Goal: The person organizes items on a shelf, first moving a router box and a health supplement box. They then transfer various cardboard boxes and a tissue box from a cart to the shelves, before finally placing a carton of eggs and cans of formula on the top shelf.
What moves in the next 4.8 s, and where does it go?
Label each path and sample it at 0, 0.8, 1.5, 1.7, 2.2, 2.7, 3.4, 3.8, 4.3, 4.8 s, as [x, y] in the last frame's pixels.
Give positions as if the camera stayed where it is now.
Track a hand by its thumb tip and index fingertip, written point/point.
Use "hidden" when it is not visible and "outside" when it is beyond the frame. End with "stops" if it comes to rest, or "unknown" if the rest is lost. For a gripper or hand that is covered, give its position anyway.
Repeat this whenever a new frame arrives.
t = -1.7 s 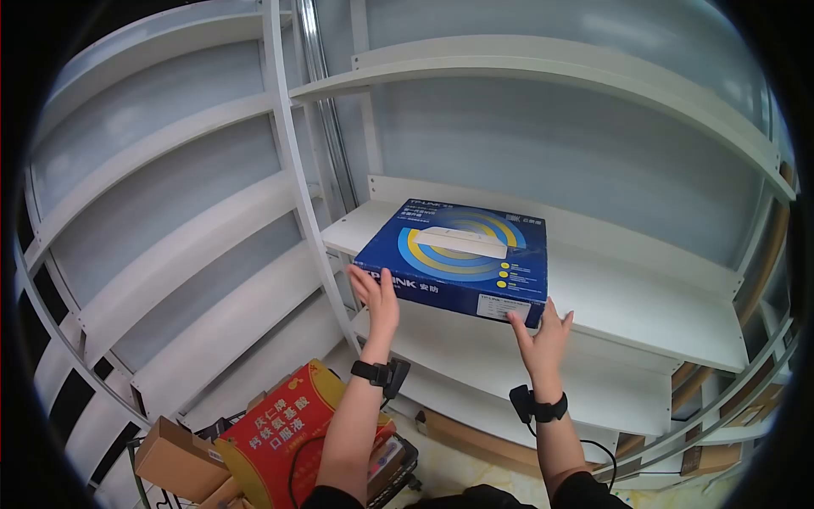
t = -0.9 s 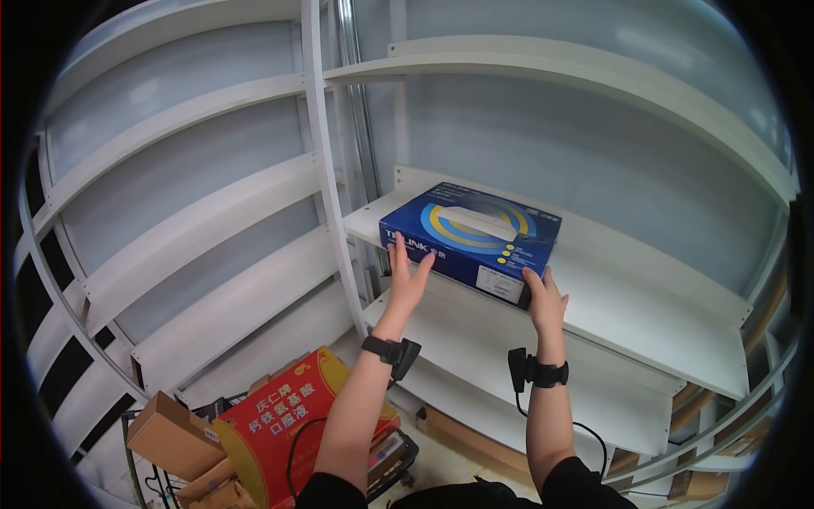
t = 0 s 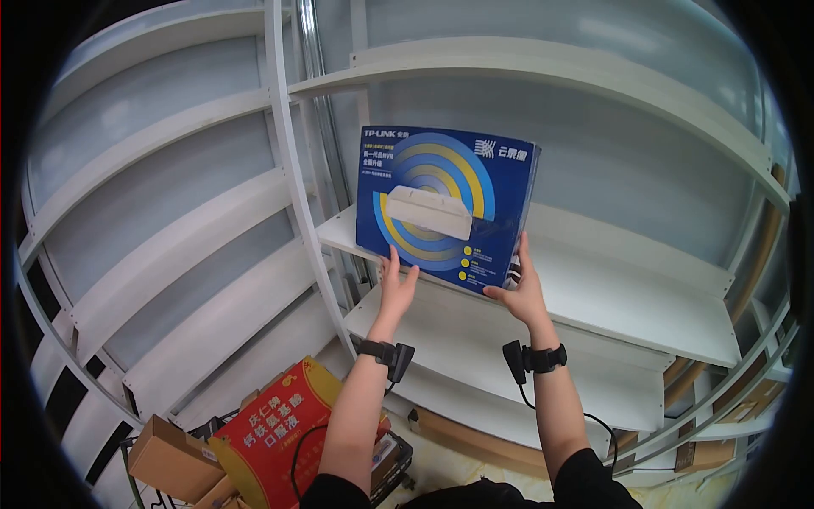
red and gold supplement gift box: [280, 433] [280, 433] [280, 440] [283, 439] [339, 352] [631, 272] [648, 259] stops
brown MANTA cardboard box: hidden hidden hidden hidden hidden [324, 446] [324, 446] [324, 446] [295, 457] [301, 412]
left hand: [413, 265]/[387, 245] [448, 297]/[427, 269] [255, 472]/[230, 466] [257, 482]/[231, 479] [260, 487]/[196, 459] [536, 375]/[507, 290] [561, 347]/[564, 308] [401, 455]/[398, 445] [278, 487]/[258, 489] [274, 458]/[244, 445]
right hand: [486, 290]/[525, 234] [488, 270]/[517, 222] [346, 411]/[349, 393] [345, 414]/[351, 397] [479, 396]/[514, 343] [707, 354]/[712, 329] [691, 334]/[712, 329] [482, 439]/[482, 427] [348, 427]/[354, 420] [380, 398]/[384, 391]

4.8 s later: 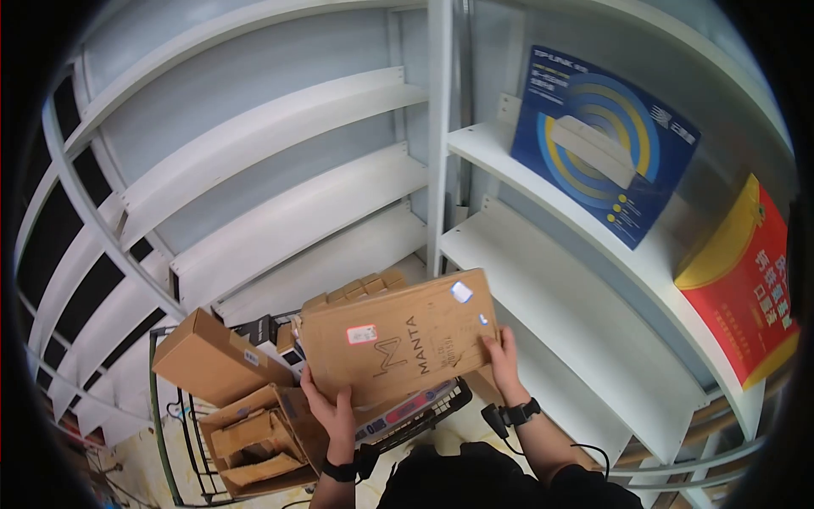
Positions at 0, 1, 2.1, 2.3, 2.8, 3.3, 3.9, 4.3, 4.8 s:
brown MANTA cardboard box: [399, 338] [533, 274] [518, 250] stops
row of five small brown boxes: [356, 290] [356, 290] [356, 290] [357, 312] [355, 309] [356, 310] [358, 307] [380, 280] [595, 334]
left hand: [344, 385]/[309, 363] [496, 282]/[473, 262] [300, 345]/[284, 345] [319, 335]/[305, 328] [323, 323]/[300, 321] [326, 327]/[313, 323] [330, 340]/[314, 323] [343, 330]/[300, 310] [547, 356]/[529, 316]
right hand: [483, 338]/[485, 331] [551, 330]/[579, 317] [390, 311]/[412, 289] [390, 308]/[416, 290] [397, 312]/[420, 294] [395, 294]/[399, 289] [398, 306]/[408, 296] [440, 300]/[454, 283] [613, 379]/[629, 374]

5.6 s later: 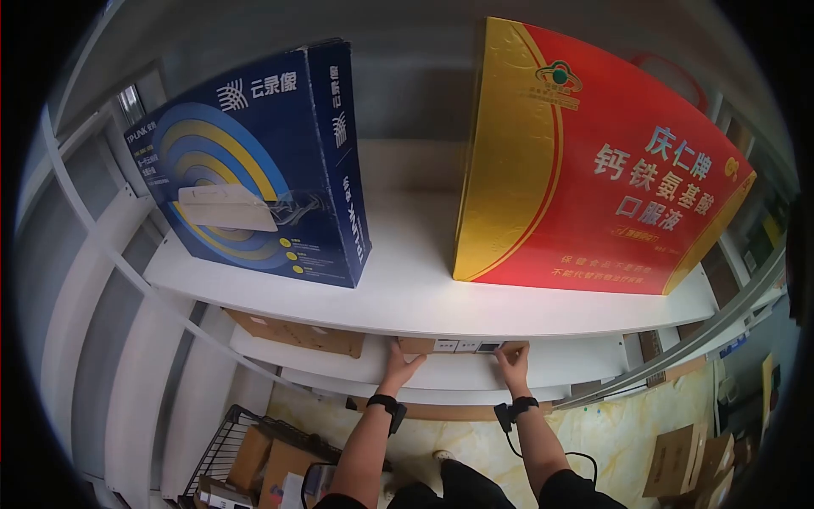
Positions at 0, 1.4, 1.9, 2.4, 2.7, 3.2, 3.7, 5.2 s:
pair of small brown boxes: [223, 496] [220, 502] [188, 485] [394, 446] [578, 395] [565, 360] [550, 359] [555, 337]
left hand: [424, 356]/[399, 336] outside outside [418, 500]/[391, 470] [571, 438]/[554, 410] [562, 379]/[543, 360] [550, 377]/[531, 362] outside
right hand: [496, 352]/[513, 339] outside/[220, 490] [212, 502]/[194, 475] [414, 489]/[444, 459] [565, 435]/[600, 405] [562, 386]/[575, 360] [551, 380]/[565, 355] [529, 428]/[543, 410]

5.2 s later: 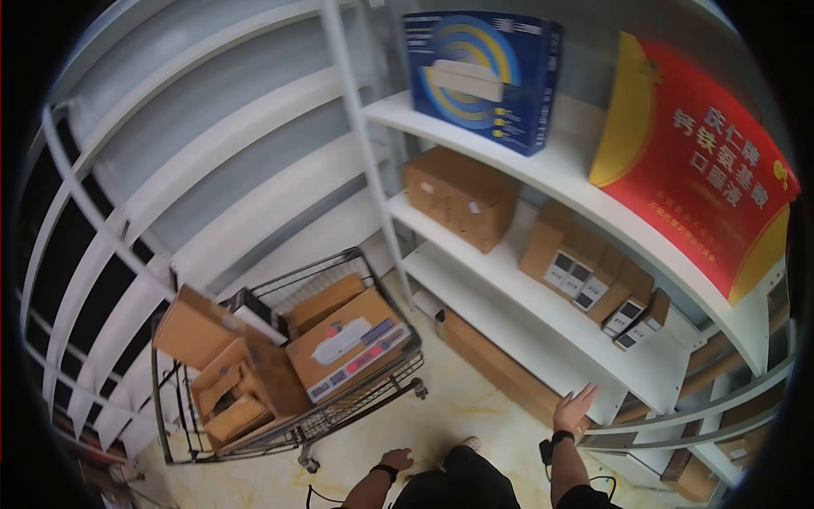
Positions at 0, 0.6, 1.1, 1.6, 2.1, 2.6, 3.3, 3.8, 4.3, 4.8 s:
left hand: [413, 461]/[409, 451] outside [319, 451]/[316, 443] [320, 371]/[305, 377] [315, 368]/[304, 384] [322, 373]/[305, 387] [344, 395]/[332, 392] [341, 395]/[330, 387] [336, 393]/[327, 384] [335, 393]/[327, 385]
right hand: [572, 395]/[593, 383] [388, 463]/[392, 455] [374, 378]/[379, 371] [377, 321]/[386, 308] [372, 311]/[389, 305] [373, 317]/[390, 302] [370, 356]/[383, 322] [374, 355]/[383, 322] [374, 348]/[384, 320] [371, 359]/[384, 319]

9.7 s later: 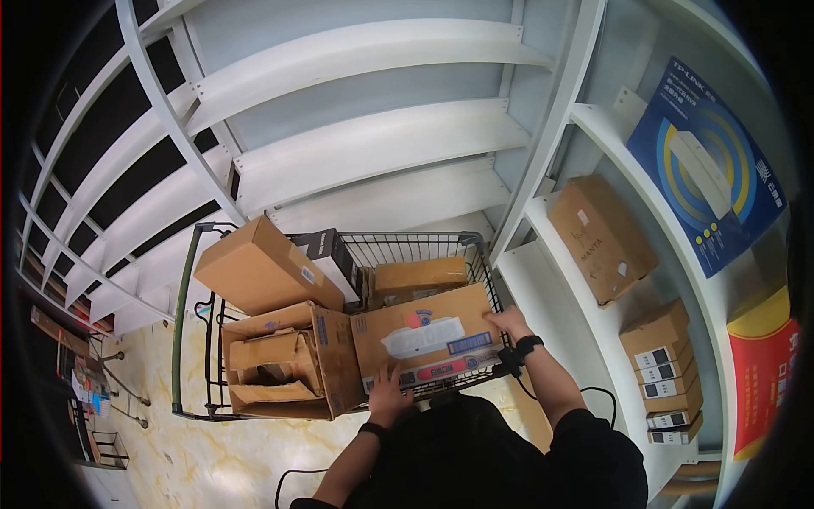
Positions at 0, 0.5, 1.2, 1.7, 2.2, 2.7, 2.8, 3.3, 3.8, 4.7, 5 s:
printed drink carton with bottle picture: [425, 338] [423, 344] [417, 350] [414, 356] [415, 354] [438, 294] [443, 275] [465, 349] [477, 383] outside outside
left hand: [409, 391]/[398, 366] [400, 377]/[367, 355] [368, 380]/[345, 370] [365, 387]/[344, 376] [365, 392]/[348, 378] [365, 398]/[332, 380] [378, 399]/[352, 376] [401, 424]/[398, 406] [403, 428]/[398, 414] [397, 469]/[390, 450] [376, 477]/[372, 461]
right hand: [486, 316]/[498, 323] [487, 323]/[501, 330] [494, 340]/[500, 348] [498, 354]/[504, 359] [477, 357]/[476, 345] [540, 359]/[536, 342] [551, 351]/[547, 334] [499, 385]/[494, 382] [495, 436]/[492, 431] outside outside

